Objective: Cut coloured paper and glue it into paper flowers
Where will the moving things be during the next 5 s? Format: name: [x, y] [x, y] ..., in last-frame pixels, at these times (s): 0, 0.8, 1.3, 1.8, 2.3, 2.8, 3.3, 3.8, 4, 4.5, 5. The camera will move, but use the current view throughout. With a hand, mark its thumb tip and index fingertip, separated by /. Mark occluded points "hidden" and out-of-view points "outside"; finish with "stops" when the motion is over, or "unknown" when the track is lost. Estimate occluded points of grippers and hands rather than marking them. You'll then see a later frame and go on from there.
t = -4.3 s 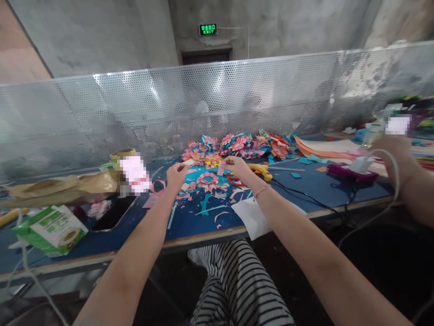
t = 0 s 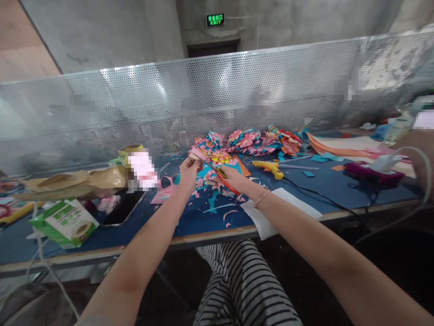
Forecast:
left hand: [203, 160]/[199, 161] [204, 160]/[199, 162] [206, 167]/[202, 166] [200, 163]/[200, 164] [202, 159]/[198, 162] [202, 158]/[198, 161] [201, 157]/[197, 161] [195, 155]/[192, 159] [194, 157]/[192, 159] [200, 161]/[197, 162] [199, 162]/[197, 162]

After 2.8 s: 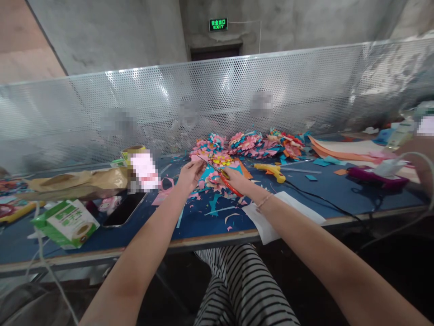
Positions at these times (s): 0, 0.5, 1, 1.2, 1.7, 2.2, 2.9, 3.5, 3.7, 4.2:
red-handled scissors: [219, 171] [219, 172] [220, 173] [222, 174] [223, 177] [223, 177] [224, 176] [223, 176] [223, 177] [228, 171]
left hand: [204, 160]/[200, 163] [203, 159]/[199, 163] [197, 157]/[194, 161] [197, 159]/[194, 161] [202, 164]/[199, 164] [201, 164]/[199, 164] [199, 164]/[199, 163] [200, 162]/[200, 164] [198, 162]/[198, 164] [204, 176]/[199, 177]
right hand: [216, 180]/[223, 178] [217, 179]/[223, 179] [218, 183]/[224, 179] [219, 184]/[227, 180] [219, 184]/[224, 182] [219, 184]/[225, 182] [218, 183]/[227, 183] [220, 184]/[230, 185] [220, 186]/[229, 184] [223, 175]/[230, 171]

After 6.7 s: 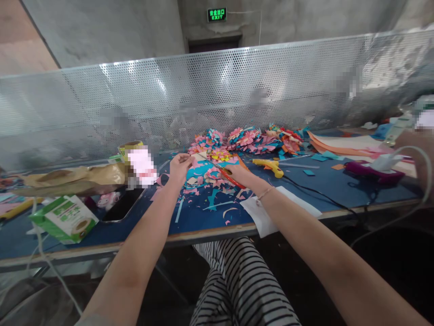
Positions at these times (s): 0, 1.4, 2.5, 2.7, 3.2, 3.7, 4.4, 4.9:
small pink paper piece: [199, 157] [198, 163] [198, 163] [199, 163] [196, 162] [211, 163] [214, 163] [193, 161]
red-handled scissors: [222, 169] [224, 173] [225, 174] [225, 174] [227, 170] [232, 157] [233, 157] [228, 168]
left hand: [195, 157]/[189, 157] [198, 160]/[196, 157] [197, 159]/[196, 157] [198, 160]/[196, 158] [193, 157]/[191, 155] [205, 161]/[201, 159] [210, 162]/[202, 157] [193, 157]/[191, 155]
right hand: [218, 175]/[224, 177] [220, 182]/[228, 181] [221, 181]/[229, 182] [225, 179]/[232, 181] [222, 178]/[229, 176] [217, 166]/[227, 162] [218, 162]/[228, 160] [225, 178]/[229, 170]

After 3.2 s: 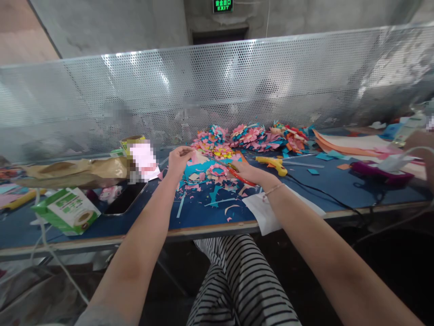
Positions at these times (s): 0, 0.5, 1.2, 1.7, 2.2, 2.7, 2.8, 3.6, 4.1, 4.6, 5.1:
small pink paper piece: [198, 158] [214, 158] [217, 159] [195, 157] [197, 156] [197, 155] [198, 156] [200, 157] [203, 157] stops
red-handled scissors: [230, 167] [236, 153] [236, 154] [230, 165] [229, 166] stops
left hand: [196, 152]/[193, 150] [208, 157]/[204, 154] [212, 158]/[205, 153] [196, 152]/[193, 151] [196, 151]/[193, 149] [198, 152]/[195, 150] [198, 152]/[195, 150] [200, 153]/[197, 150] [202, 153]/[198, 151] stops
right hand: [224, 174]/[231, 172] [220, 162]/[230, 159] [221, 158]/[231, 157] [227, 174]/[231, 167] [225, 176]/[232, 171] [225, 177]/[231, 172] [225, 177]/[231, 172] [225, 177]/[231, 174] [225, 178]/[235, 176] stops

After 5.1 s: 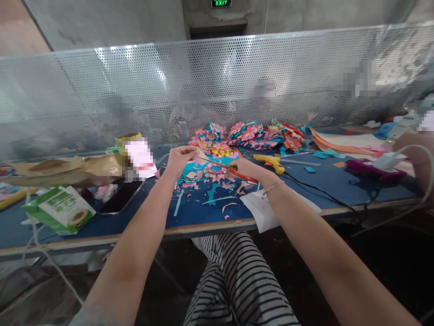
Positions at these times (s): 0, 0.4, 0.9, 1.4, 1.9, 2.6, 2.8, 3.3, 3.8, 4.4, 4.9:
small pink paper piece: [201, 158] [201, 157] [201, 157] [202, 157] [201, 157] [201, 151] [206, 153] [203, 147] [204, 150] stops
red-handled scissors: [227, 168] [226, 168] [226, 168] [226, 168] [226, 169] [228, 158] [232, 152] [224, 161] stops
right hand: [223, 176]/[235, 175] [222, 176]/[234, 176] [223, 177]/[233, 177] [223, 178]/[234, 177] [224, 177]/[236, 176] [221, 167]/[232, 166] [219, 159]/[228, 159] [217, 169]/[224, 168] stops

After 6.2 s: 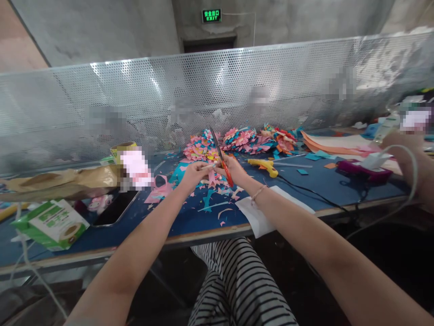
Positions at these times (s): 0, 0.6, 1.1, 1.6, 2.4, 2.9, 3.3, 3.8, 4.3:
small pink paper piece: [210, 167] [204, 171] [200, 168] [203, 170] [210, 167] [209, 167] [210, 167] [211, 172] [200, 160]
red-handled scissors: [222, 160] [223, 165] [220, 167] [221, 184] stops
left hand: [214, 168]/[212, 168] [208, 165]/[205, 169] [202, 167]/[196, 163] [204, 165]/[201, 168] [211, 169]/[208, 166] [210, 169]/[205, 171] [208, 166]/[204, 168] [213, 174]/[209, 175] [201, 165]/[201, 166]
right hand: [211, 170]/[219, 165] [219, 170]/[222, 167] [221, 177]/[224, 172] unknown

